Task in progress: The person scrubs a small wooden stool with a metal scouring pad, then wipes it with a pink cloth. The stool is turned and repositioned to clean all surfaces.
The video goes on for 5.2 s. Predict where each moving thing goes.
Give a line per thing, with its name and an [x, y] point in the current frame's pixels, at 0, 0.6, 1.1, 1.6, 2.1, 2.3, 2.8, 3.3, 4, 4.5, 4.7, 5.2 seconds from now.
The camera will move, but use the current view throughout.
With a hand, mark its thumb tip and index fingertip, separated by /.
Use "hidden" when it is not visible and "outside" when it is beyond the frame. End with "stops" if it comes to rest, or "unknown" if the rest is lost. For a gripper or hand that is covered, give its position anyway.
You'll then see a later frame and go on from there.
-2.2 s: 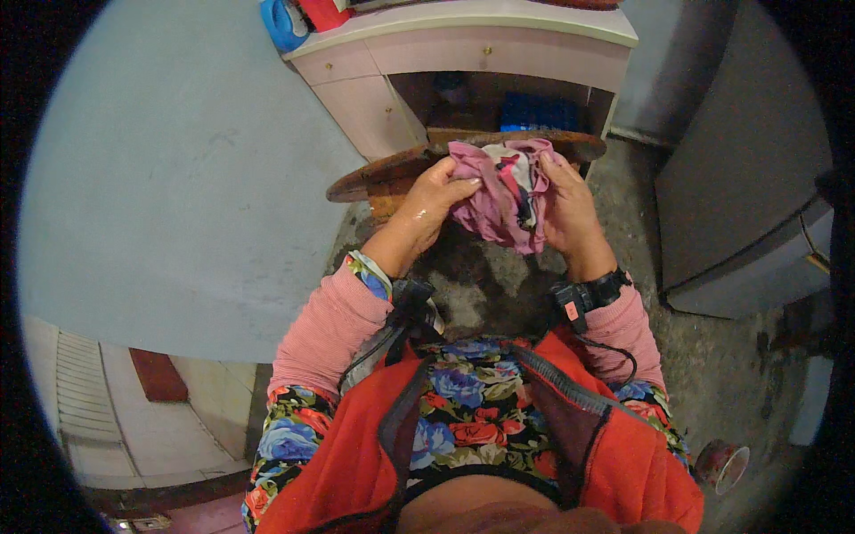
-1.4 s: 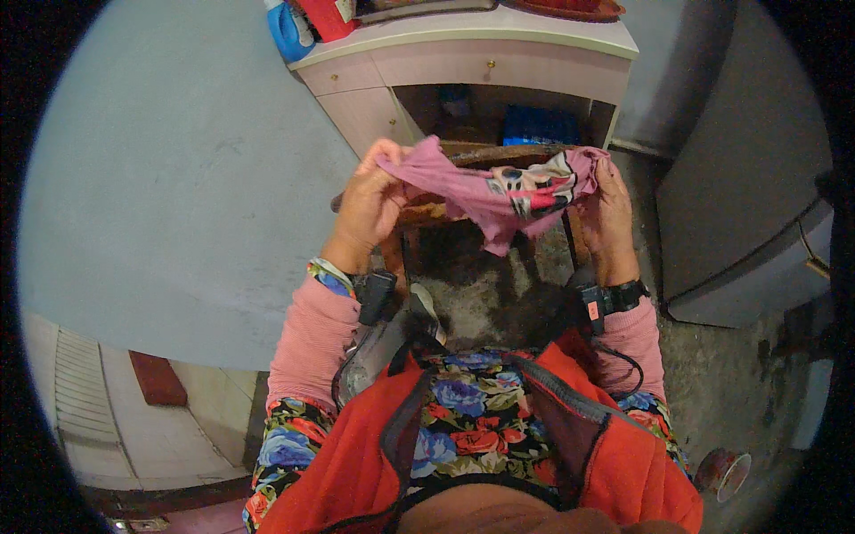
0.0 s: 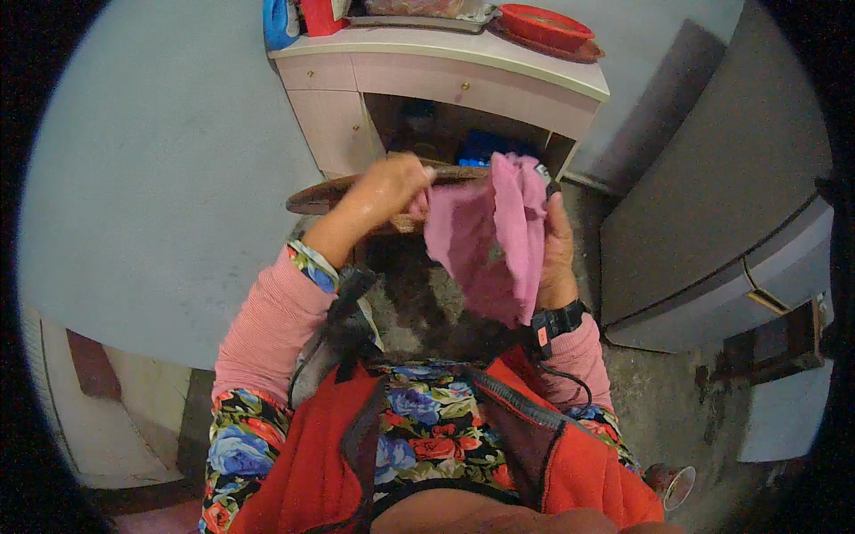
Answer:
pink cloth: [492, 240] [450, 215] [402, 263] [495, 210] [520, 200] [530, 193] [480, 202] [483, 209] [560, 209] [593, 213] [573, 195] [554, 195]
small wooden stool: [421, 207] [421, 207] [421, 207] [396, 225] [386, 227] [405, 230] [393, 229] [405, 227] [440, 218] [457, 221] [455, 219] [431, 220]
left hand: [434, 173]/[428, 190] [392, 149]/[408, 151] [364, 174]/[378, 179] [377, 134]/[373, 144] [361, 162]/[357, 175] [356, 165]/[353, 177] [363, 172]/[357, 184] [368, 169]/[362, 179] [366, 169]/[358, 178] [378, 198]/[369, 199] [381, 224]/[367, 215] [369, 243]/[351, 227]
right hand: [545, 191]/[515, 174] [525, 209]/[510, 204] [478, 254]/[473, 253] [571, 164]/[578, 156] [400, 195]/[422, 179] [444, 200]/[455, 185] [525, 198]/[528, 175] [557, 191]/[563, 184] [628, 188]/[627, 176] [620, 188]/[609, 181] [583, 193]/[571, 193] [564, 195]/[554, 206]

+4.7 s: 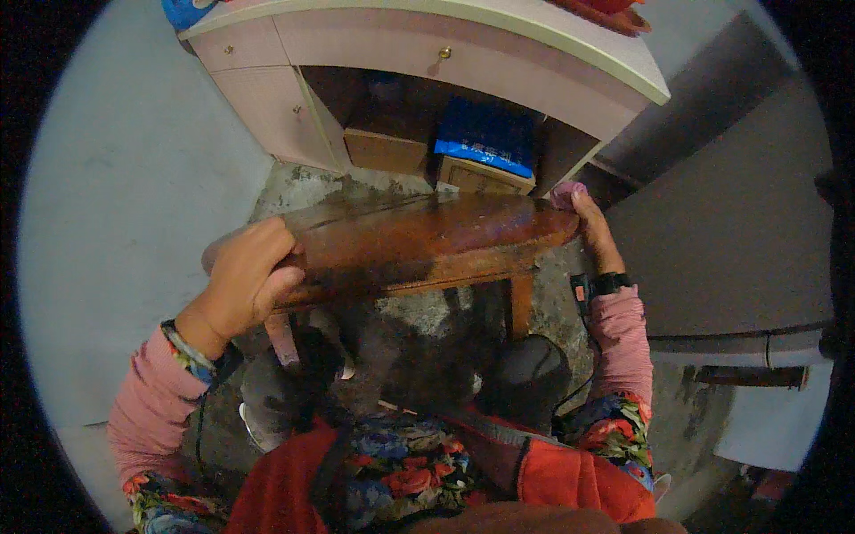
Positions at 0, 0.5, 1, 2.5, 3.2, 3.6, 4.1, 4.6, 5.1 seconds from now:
pink cloth: [565, 195] [544, 204] [399, 221] [553, 204] [550, 185] [429, 160] [305, 262] [297, 254] [219, 241]
small wooden stool: [407, 250] [378, 256] [331, 273] [448, 252] [410, 256] [370, 249] [410, 257] [362, 254] [343, 247]
left hand: [302, 274]/[289, 255] [288, 304]/[271, 272] [288, 268]/[280, 253] [259, 222]/[264, 240] [266, 205]/[272, 223] [283, 194]/[286, 192] [321, 279]/[304, 218] [296, 266]/[284, 235] [209, 230]/[208, 222]
right hand: [578, 194]/[563, 191] [557, 207]/[542, 216] [349, 313]/[367, 280] [574, 196]/[563, 190] [549, 179]/[553, 174] [387, 188]/[415, 169] [332, 217]/[315, 213] [453, 172]/[478, 183] [465, 173]/[483, 182]

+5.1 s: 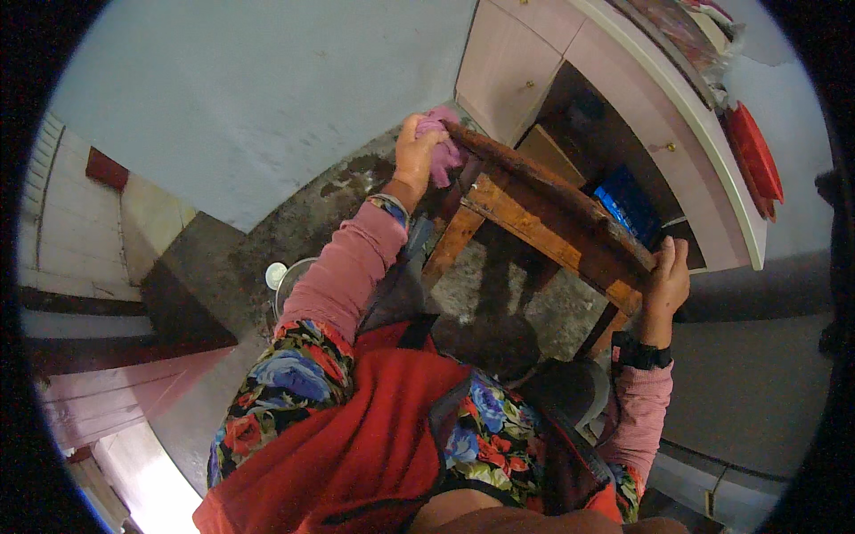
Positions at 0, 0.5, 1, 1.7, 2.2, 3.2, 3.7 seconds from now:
pink cloth: [442, 144] [544, 187] [433, 126] [481, 170] [549, 250] [472, 214] hidden
small wooden stool: [548, 220] [546, 235] [532, 224] [544, 219] [573, 227] [578, 241] [577, 234]
left hand: [442, 129]/[438, 121] [544, 154]/[533, 139] [430, 119]/[431, 119] [479, 179]/[469, 176] [541, 261]/[549, 229] [559, 182]/[541, 167] [543, 146]/[543, 142]
right hand: [672, 240]/[667, 247] [678, 250]/[671, 255] [685, 262]/[678, 262] [666, 240]/[663, 246] [623, 268]/[643, 256] [485, 218]/[477, 202] [622, 289]/[626, 280]

